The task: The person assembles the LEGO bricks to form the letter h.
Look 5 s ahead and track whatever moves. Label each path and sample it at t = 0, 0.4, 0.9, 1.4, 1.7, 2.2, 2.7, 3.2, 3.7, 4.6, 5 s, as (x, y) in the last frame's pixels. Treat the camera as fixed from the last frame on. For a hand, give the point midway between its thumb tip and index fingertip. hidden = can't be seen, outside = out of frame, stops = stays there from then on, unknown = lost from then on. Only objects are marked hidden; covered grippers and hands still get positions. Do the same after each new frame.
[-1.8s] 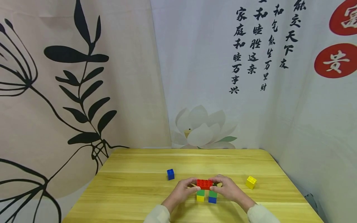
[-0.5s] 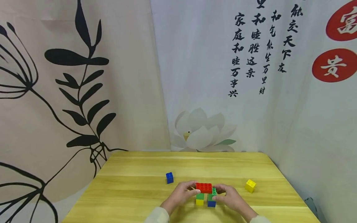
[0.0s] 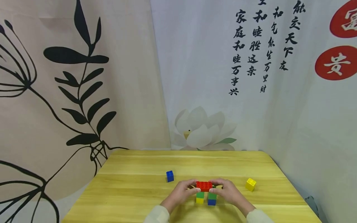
red, green, yellow and blue LEGO arch: (205, 193) (206, 193) (205, 193) (205, 192) (205, 192) (206, 192) (206, 192) (206, 192) (205, 192) (201, 192) (196, 191)
left hand: (197, 186) (197, 187) (197, 186) (197, 186) (197, 185) (198, 185) (198, 185) (198, 185) (197, 185) (193, 185) (187, 185)
right hand: (205, 186) (206, 185) (207, 188) (204, 185) (204, 184) (207, 187) (207, 189) (206, 185) (205, 186) (201, 185) (196, 185)

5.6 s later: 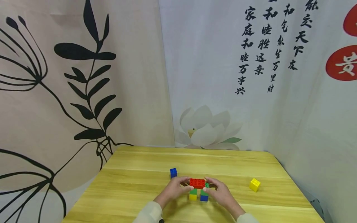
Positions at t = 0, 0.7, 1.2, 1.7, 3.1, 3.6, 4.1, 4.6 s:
blue square LEGO brick: (173, 173) (173, 173) (173, 173) (173, 173) (173, 174) (174, 170) (177, 169) (182, 169)
left hand: (190, 183) (184, 185) (173, 177) (166, 172) (169, 172) (170, 169) (173, 167) (178, 167)

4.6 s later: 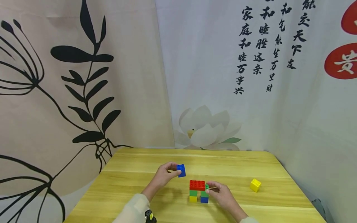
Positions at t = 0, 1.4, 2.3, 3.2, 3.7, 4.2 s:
blue square LEGO brick: (181, 170) (193, 178) stops
left hand: (177, 168) (189, 175) (190, 178) stops
right hand: (202, 187) (202, 187) (203, 187) (202, 187) (203, 185) (214, 178)

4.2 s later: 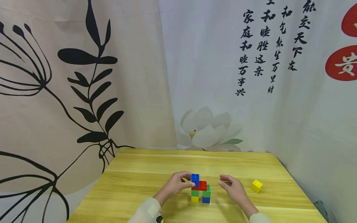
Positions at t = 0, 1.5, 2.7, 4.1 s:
yellow square LEGO brick: (257, 186) (256, 186) (252, 182) (227, 169)
right hand: (216, 179) (255, 183) (251, 180) (226, 168)

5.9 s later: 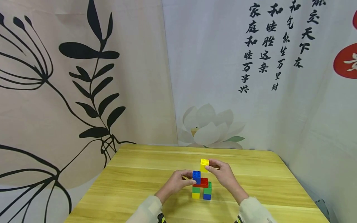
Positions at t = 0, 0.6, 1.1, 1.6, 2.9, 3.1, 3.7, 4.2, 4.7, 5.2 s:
yellow square LEGO brick: (205, 165) (199, 168) (197, 170) (197, 170) (197, 171) (197, 171) (197, 171) (197, 170) (196, 165) (195, 164)
right hand: (203, 163) (197, 165) (195, 167) (194, 169) (199, 169) (204, 170) (206, 184) (205, 185) stops

